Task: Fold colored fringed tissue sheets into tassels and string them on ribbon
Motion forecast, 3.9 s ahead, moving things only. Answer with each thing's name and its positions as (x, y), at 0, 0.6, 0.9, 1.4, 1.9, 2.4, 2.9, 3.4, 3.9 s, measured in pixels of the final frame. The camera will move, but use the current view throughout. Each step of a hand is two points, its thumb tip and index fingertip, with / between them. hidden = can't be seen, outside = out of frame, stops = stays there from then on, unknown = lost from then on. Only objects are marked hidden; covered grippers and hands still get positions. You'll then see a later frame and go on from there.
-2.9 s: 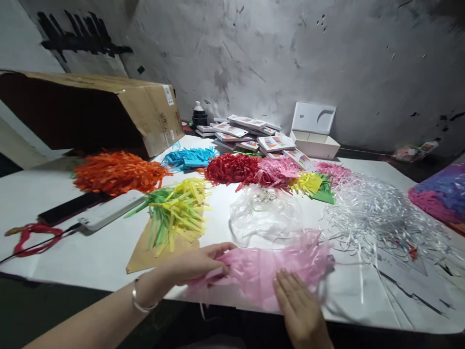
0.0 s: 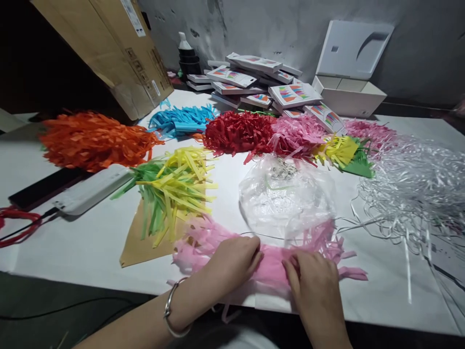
pink fringed tissue sheet: (270, 264) (266, 263) (268, 264) (266, 264) (264, 267) (266, 269) (264, 272) (260, 271) (266, 272)
left hand: (258, 252)/(253, 259) (254, 249)/(257, 241) (263, 278)/(262, 281) (250, 254)/(246, 262) (260, 265)/(260, 270) (250, 268)/(248, 274) (258, 270)/(255, 275) (256, 265)/(255, 276) (253, 267)/(253, 268)
right hand: (290, 258)/(290, 263) (283, 275)/(274, 275) (282, 282)/(271, 276) (285, 257)/(284, 264) (273, 273)/(266, 272) (290, 274)/(283, 277) (275, 274)/(267, 271) (273, 278)/(263, 281) (284, 267)/(281, 277)

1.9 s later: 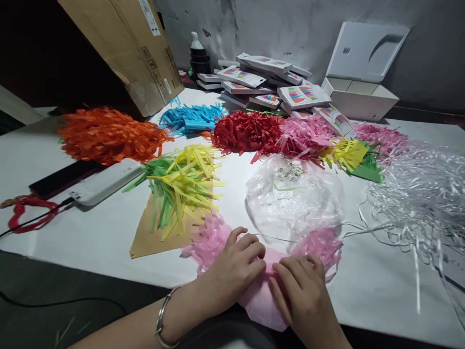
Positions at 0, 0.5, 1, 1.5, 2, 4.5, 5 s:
pink fringed tissue sheet: (269, 267) (270, 269) (268, 271) (264, 271) (270, 272) hidden (305, 235)
left hand: (265, 265)/(264, 270) (255, 267)/(252, 273) (262, 270)/(259, 274) (260, 265)/(259, 275) (257, 267)/(257, 268) unknown
right hand: (278, 273)/(270, 272) (295, 275)/(287, 278) (280, 275)/(272, 270) (278, 278)/(267, 281) (288, 268)/(285, 277) unknown

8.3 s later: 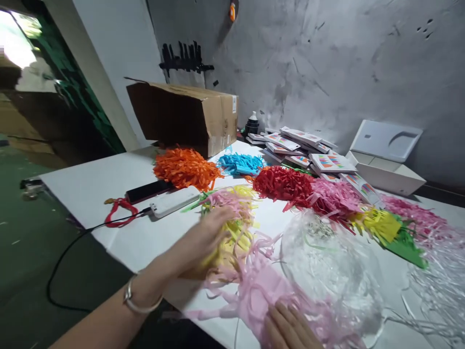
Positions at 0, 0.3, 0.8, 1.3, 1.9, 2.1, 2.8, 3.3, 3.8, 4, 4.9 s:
pink fringed tissue sheet: hidden (278, 298) (287, 303) (282, 322) (282, 316) (272, 305) (283, 321) (276, 314) (281, 326) (279, 325) (278, 321)
left hand: (229, 233)/(236, 219) (255, 318)/(259, 311) (267, 318)/(278, 330) (264, 308)/(269, 320) (269, 291)/(266, 303) (257, 270)/(263, 273) (270, 306)/(269, 316) (270, 304)/(269, 302) (271, 314)/(271, 323) (267, 302)/(264, 315) (275, 313)/(276, 321)

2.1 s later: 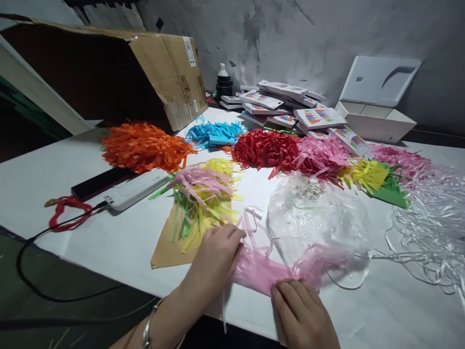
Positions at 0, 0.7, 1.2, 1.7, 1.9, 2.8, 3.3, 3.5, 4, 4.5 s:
pink fringed tissue sheet: (262, 271) (274, 283) (267, 277) (272, 287) (270, 286) (268, 284) (268, 286) (272, 289) (276, 288) (278, 293)
left hand: (241, 245)/(248, 247) (257, 276)/(257, 284) (259, 273)/(257, 271) (259, 283)/(260, 291) (253, 273)/(252, 285) (263, 281)/(265, 288) (264, 278)/(263, 288) (264, 281)/(260, 292) (260, 277)/(264, 284) (273, 291)/(277, 300)
right hand: (284, 300)/(270, 290) (292, 288)/(288, 296) (283, 287)/(272, 287) (289, 293)/(279, 295) (293, 289)/(287, 295) (277, 289)/(269, 291) (283, 291)/(269, 289) (294, 300)/(280, 296) (295, 285)/(289, 294) (291, 298)/(281, 295)

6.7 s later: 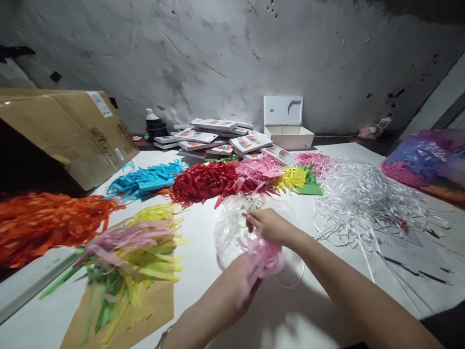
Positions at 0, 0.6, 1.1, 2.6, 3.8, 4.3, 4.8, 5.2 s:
pink fringed tissue sheet: (260, 260) (292, 293) (296, 299) (277, 291) (272, 304) (268, 262) (119, 278) (119, 278)
thin white ribbon strand: hidden (262, 250) (255, 252) (247, 262) (246, 279) (241, 277) (229, 285) hidden
left hand: (260, 274)/(275, 268) (258, 247)/(265, 248) (248, 246)/(256, 249) (238, 245)/(240, 249) (244, 257)/(243, 258) (234, 261)/(236, 264) (27, 240)/(18, 216) (237, 236)/(242, 235)
right hand: (251, 220)/(254, 234) (279, 256)/(290, 271) (280, 257)/(290, 272) (248, 253)/(252, 269) (244, 262)/(248, 275) unknown

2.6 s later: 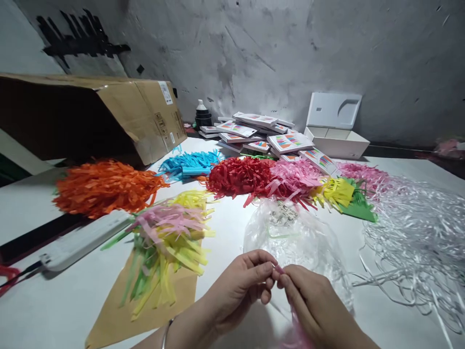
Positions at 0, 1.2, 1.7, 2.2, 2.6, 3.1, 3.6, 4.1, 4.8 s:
pink fringed tissue sheet: (294, 315) (286, 327) (288, 278) (155, 245) stops
bunch of red fringed tissue sheets: (240, 176) (240, 176) (240, 176) (240, 176) (240, 176) (236, 176) (236, 164) (184, 263) (185, 308)
thin white ribbon strand: (276, 281) (271, 300) (266, 295) (251, 298) hidden hidden hidden hidden hidden
left hand: (276, 265)/(274, 267) (277, 280)/(276, 279) (265, 279)/(267, 284) (98, 202)/(96, 180) (266, 245)/(271, 245) (244, 189)/(245, 183) (230, 136)/(230, 139) (171, 196)/(190, 184) (189, 274)/(205, 248)
right hand: (284, 276)/(285, 297) (276, 284)/(277, 300) unknown

